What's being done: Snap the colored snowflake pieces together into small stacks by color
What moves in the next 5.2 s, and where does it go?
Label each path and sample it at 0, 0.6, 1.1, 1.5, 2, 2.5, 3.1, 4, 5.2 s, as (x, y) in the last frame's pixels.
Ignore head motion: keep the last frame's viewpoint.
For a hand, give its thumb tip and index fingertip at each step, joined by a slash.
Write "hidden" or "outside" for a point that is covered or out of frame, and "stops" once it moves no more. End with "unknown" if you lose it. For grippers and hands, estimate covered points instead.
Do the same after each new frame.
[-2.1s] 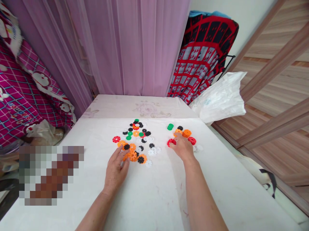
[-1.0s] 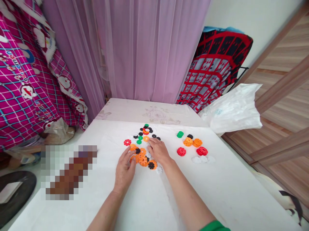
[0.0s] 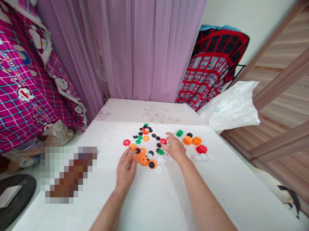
red snowflake piece: (164, 141) (182, 148) hidden hidden hidden hidden hidden hidden hidden
red snowflake piece: (127, 142) (127, 142) (127, 142) (127, 142) (127, 142) (144, 145) stops
red snowflake piece: hidden hidden hidden hidden (155, 148) (157, 151) (161, 155) (161, 150) (181, 148)
pile of mixed snowflake pieces: (146, 151) (146, 151) (146, 151) (146, 151) (144, 155) (152, 154) stops
left hand: (134, 158)/(136, 152) (135, 158)/(136, 152) (133, 158)/(135, 151) (132, 158)/(134, 151) (129, 154)/(130, 147) (142, 148)/(142, 143) (131, 159)/(131, 151) (131, 159)/(132, 152) (131, 159)/(132, 153)
right hand: (163, 144)/(165, 134) (183, 150)/(184, 140) (161, 137)/(158, 133) (142, 129)/(140, 128) (157, 149)/(153, 146) (166, 156)/(161, 154) (165, 157)/(161, 152) (164, 155)/(160, 152) (182, 149)/(184, 140)

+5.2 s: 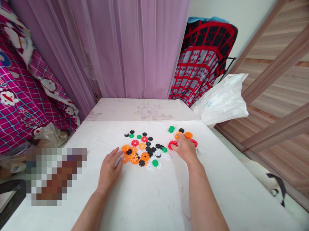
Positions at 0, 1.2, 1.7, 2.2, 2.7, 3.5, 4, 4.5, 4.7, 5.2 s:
red snowflake piece: (135, 143) (135, 143) (135, 143) (135, 143) (135, 143) (134, 144) (134, 144) (142, 144) (163, 140) (172, 144)
red snowflake piece: (145, 139) (144, 138) (144, 139) (171, 140) (173, 144) hidden hidden hidden hidden hidden
right hand: (174, 145)/(176, 136) (144, 139)/(145, 137) (143, 140)/(146, 134) (170, 141)/(172, 131) (173, 145)/(175, 135) (137, 146)/(132, 145) (135, 145)/(132, 143) (146, 140)/(143, 141) (166, 138)/(164, 139) (176, 141)/(176, 142)

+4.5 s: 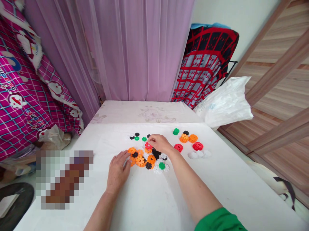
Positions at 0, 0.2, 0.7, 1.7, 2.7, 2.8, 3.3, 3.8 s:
red snowflake piece: (148, 146) (169, 143) (178, 147) hidden hidden hidden hidden hidden
stack of red snowflake pieces: (178, 148) (178, 148) (178, 148) (178, 147) (187, 147) stops
right hand: (152, 143)/(148, 144) (172, 140)/(170, 141) (182, 144)/(181, 145) (175, 156)/(172, 150) (180, 154)/(181, 151) (181, 154)/(182, 151) (173, 155)/(174, 147) (152, 151)/(153, 142)

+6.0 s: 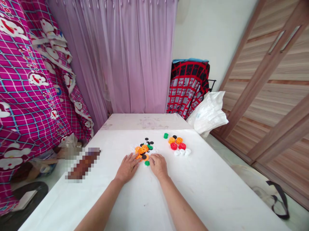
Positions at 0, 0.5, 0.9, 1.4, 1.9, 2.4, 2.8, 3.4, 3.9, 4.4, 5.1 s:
orange snowflake piece: (146, 158) (146, 158) (147, 160) (147, 160) (162, 152) (163, 150) (162, 146) (162, 140) (162, 139) hidden hidden
orange snowflake piece: hidden hidden hidden hidden hidden hidden hidden (146, 149) (145, 149) (163, 141) (162, 143)
left hand: (137, 164)/(141, 158) (137, 157)/(138, 151) (130, 145)/(132, 144) stops
right hand: (151, 159)/(148, 158) (154, 158)/(151, 156) (148, 161)/(146, 156) (147, 161)/(144, 155) (162, 152)/(161, 150) (162, 157)/(161, 152) (162, 150)/(162, 146) (160, 148)/(159, 144) (145, 152)/(144, 147) (162, 143)/(163, 140) (162, 144)/(164, 140)

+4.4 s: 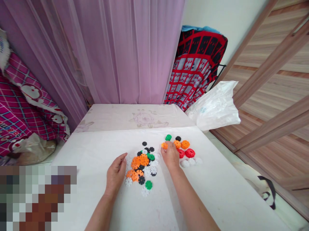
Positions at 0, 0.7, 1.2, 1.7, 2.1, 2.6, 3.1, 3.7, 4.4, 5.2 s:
orange snowflake piece: hidden hidden (144, 159) (143, 161) (145, 161) (164, 147) stops
orange snowflake piece: hidden hidden hidden hidden hidden (144, 159) (144, 159) (144, 159) (144, 159) (153, 152)
right hand: (164, 148)/(165, 143) (163, 149)/(165, 143) (163, 149)/(163, 145) (141, 165)/(138, 157) (143, 162)/(142, 153) (164, 149)/(170, 143) (163, 150)/(166, 144) (149, 162)/(146, 157) (147, 165)/(144, 156) (153, 155)/(156, 148)

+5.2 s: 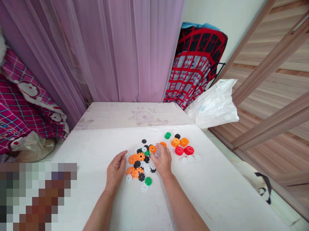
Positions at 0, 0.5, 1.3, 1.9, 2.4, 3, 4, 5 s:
orange snowflake piece: (153, 149) (163, 145) (163, 144) (163, 145) hidden hidden hidden hidden
orange snowflake piece: (141, 157) (141, 157) (141, 157) (140, 156) (157, 147) (163, 144) (161, 145) hidden
orange snowflake piece: hidden hidden hidden hidden (136, 158) (136, 158) (136, 158) (157, 145)
right hand: (152, 152)/(155, 145) (162, 147)/(166, 141) (163, 148)/(164, 143) (141, 161)/(138, 154) (156, 150)/(158, 145) (162, 147)/(165, 143) (158, 149)/(157, 146) (156, 147)/(157, 142)

